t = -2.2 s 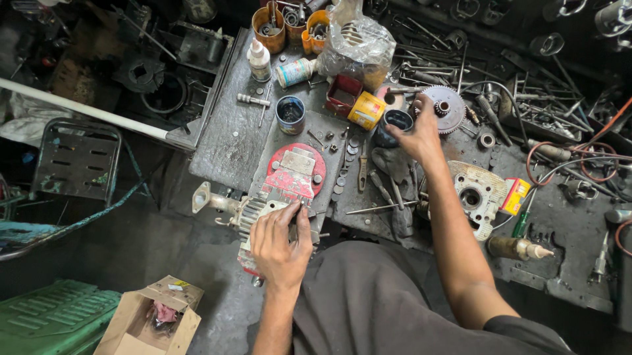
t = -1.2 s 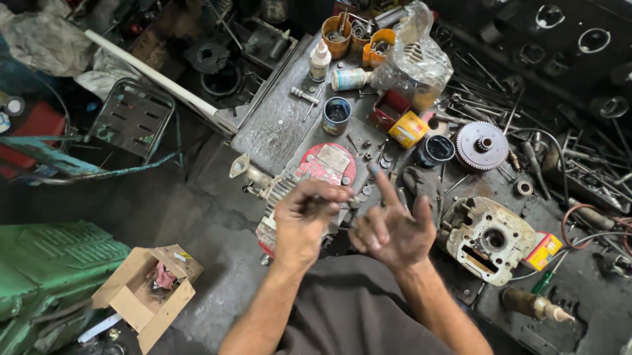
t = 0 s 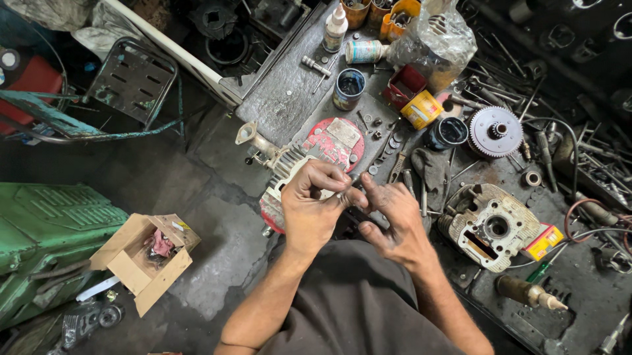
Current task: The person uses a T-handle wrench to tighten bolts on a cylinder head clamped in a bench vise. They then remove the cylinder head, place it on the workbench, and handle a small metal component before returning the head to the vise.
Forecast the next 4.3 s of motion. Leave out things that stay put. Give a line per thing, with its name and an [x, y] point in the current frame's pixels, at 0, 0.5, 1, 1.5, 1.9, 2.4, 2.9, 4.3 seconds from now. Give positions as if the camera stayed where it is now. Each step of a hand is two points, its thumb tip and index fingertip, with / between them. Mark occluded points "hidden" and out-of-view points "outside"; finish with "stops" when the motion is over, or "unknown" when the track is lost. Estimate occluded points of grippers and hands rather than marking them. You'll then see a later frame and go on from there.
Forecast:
small steel engine valve: [346, 187] [335, 183] [342, 194] [357, 195] [359, 190] [362, 188] [368, 193] [308, 203]
left hand: [353, 189]/[339, 189] [349, 188]/[321, 185] [353, 204]/[325, 197] [369, 204]/[343, 193] [372, 197]/[346, 187] [374, 197]/[347, 186] [378, 201]/[353, 192] [313, 210]/[297, 199]
right hand: [358, 226]/[365, 175] [366, 208]/[364, 176] [383, 208]/[391, 160] [363, 238]/[369, 177] [370, 226]/[374, 179] [389, 212]/[387, 173] [371, 233]/[382, 174] [438, 146]/[442, 147]

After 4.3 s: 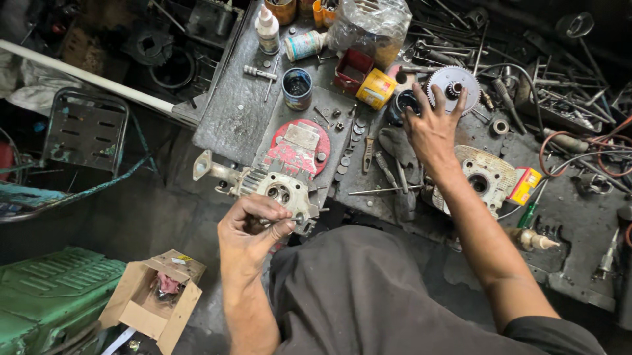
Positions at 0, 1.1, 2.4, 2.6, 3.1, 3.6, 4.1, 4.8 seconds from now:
small steel engine valve: [284, 219] [334, 203] [308, 153] [312, 156] [337, 164] [327, 169] [284, 185] [281, 195]
left hand: [291, 225]/[272, 219] [344, 205]/[329, 205] [308, 226]/[282, 198] [318, 213]/[296, 207] [305, 218]/[295, 216] [264, 233]/[249, 230] [246, 244]/[228, 229] [242, 247]/[228, 232]
right hand: [403, 119]/[407, 119] [396, 200]/[356, 178] [319, 147]/[323, 129] [325, 148]/[331, 128] [349, 157]/[357, 141] [336, 163]/[343, 146] [298, 187]/[287, 174] [307, 215]/[283, 199]

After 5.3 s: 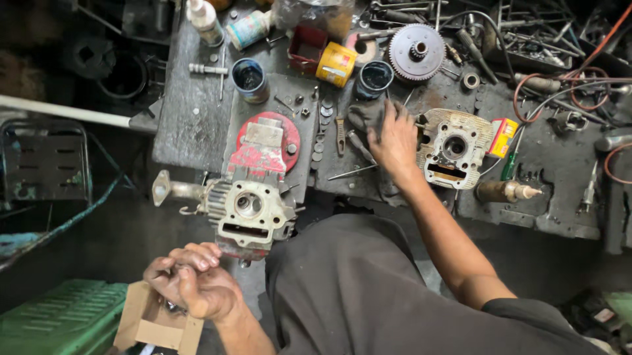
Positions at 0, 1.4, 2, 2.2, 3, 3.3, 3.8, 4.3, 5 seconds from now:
grey cloth rag: [373, 126] [395, 169] [379, 176] [369, 158] stops
thin dark lapping tube: hidden hidden hidden hidden hidden outside [413, 158] [321, 187] [322, 193]
left hand: [184, 269]/[171, 261] [384, 139]/[378, 123] [377, 120]/[366, 122] [376, 126]/[367, 127] [379, 144]/[378, 136] [393, 148]/[392, 136] [395, 181]/[391, 162] [294, 224]/[253, 200] [295, 238]/[261, 192]
right hand: [369, 130]/[384, 101] [403, 200]/[394, 182] [448, 180]/[432, 161] [476, 158]/[462, 137] outside outside [443, 133]/[425, 137] [316, 197]/[307, 194] [312, 194]/[305, 191]

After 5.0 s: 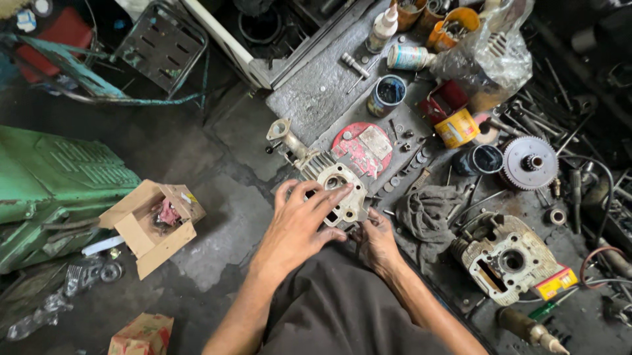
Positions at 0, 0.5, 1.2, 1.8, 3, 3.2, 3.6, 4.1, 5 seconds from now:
thin dark lapping tube: [366, 219] [354, 223] [367, 223] [368, 216] [392, 198] hidden hidden hidden [431, 184]
left hand: [345, 238]/[349, 184] [339, 235]/[337, 208] [330, 230]/[333, 210] [328, 230]/[335, 214] [292, 271]/[287, 265] [256, 198]/[245, 194] [261, 104]/[274, 106] [270, 84]/[293, 101] [233, 89]/[251, 79]
right hand: [358, 214]/[353, 208] [354, 211]/[344, 201] [356, 216]/[347, 214] [357, 216]/[358, 206] [390, 205]/[380, 188] [411, 183]/[407, 174] [413, 189]/[419, 174] [428, 220]/[433, 203] [434, 186]/[436, 185]

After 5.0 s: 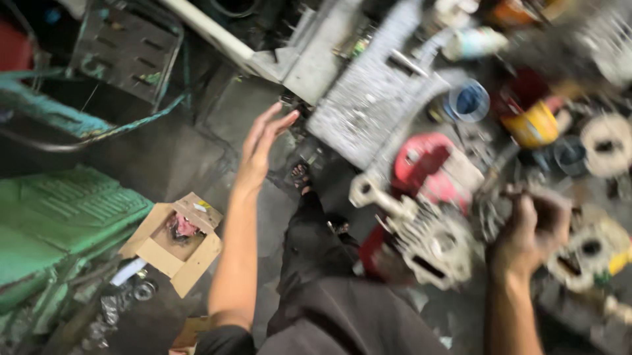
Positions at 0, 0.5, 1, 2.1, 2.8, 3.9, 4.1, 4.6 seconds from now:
small steel engine valve: hidden hidden hidden [445, 242] [445, 242] [431, 225] [427, 220] [431, 223]
thin dark lapping tube: [513, 195] [421, 231] hidden [466, 250] hidden hidden hidden hidden
left hand: [271, 126]/[284, 103] [457, 298]/[434, 232] [477, 246]/[435, 198] [405, 249]/[411, 227] [408, 228]/[405, 213] [418, 198]/[435, 182] [410, 198]/[425, 182] [414, 197]/[430, 179]
right hand: [518, 198]/[521, 197] [417, 224]/[421, 213] [417, 229]/[415, 214] [479, 248]/[487, 241] [445, 255]/[447, 234] [434, 203]/[451, 172] [452, 184]/[478, 162] [444, 191]/[472, 170]

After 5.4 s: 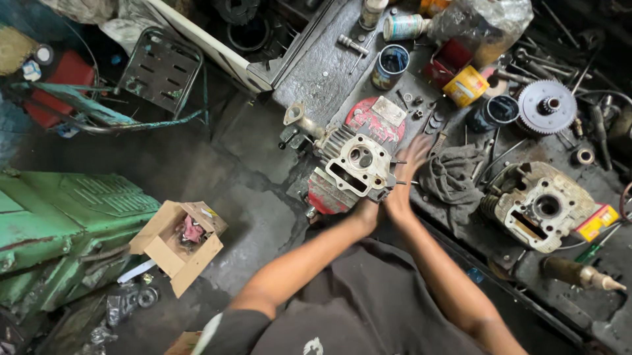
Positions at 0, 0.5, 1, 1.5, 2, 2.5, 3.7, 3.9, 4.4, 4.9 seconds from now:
left hand: [371, 169]/[389, 158] [372, 164]/[395, 154] [376, 162]/[400, 152] [375, 176]/[395, 168] [374, 180]/[395, 172] [369, 172]/[391, 166] [361, 179]/[380, 170] [358, 162]/[382, 150] [364, 159]/[382, 145] [359, 173]/[376, 159]
right hand: [385, 147]/[418, 125] [389, 151]/[416, 133] [387, 165]/[407, 141] [394, 153]/[423, 136] [398, 149]/[428, 136] [395, 154]/[421, 134] [385, 147]/[415, 132] [369, 167]/[390, 144] [369, 164]/[394, 144] [378, 154]/[409, 140]

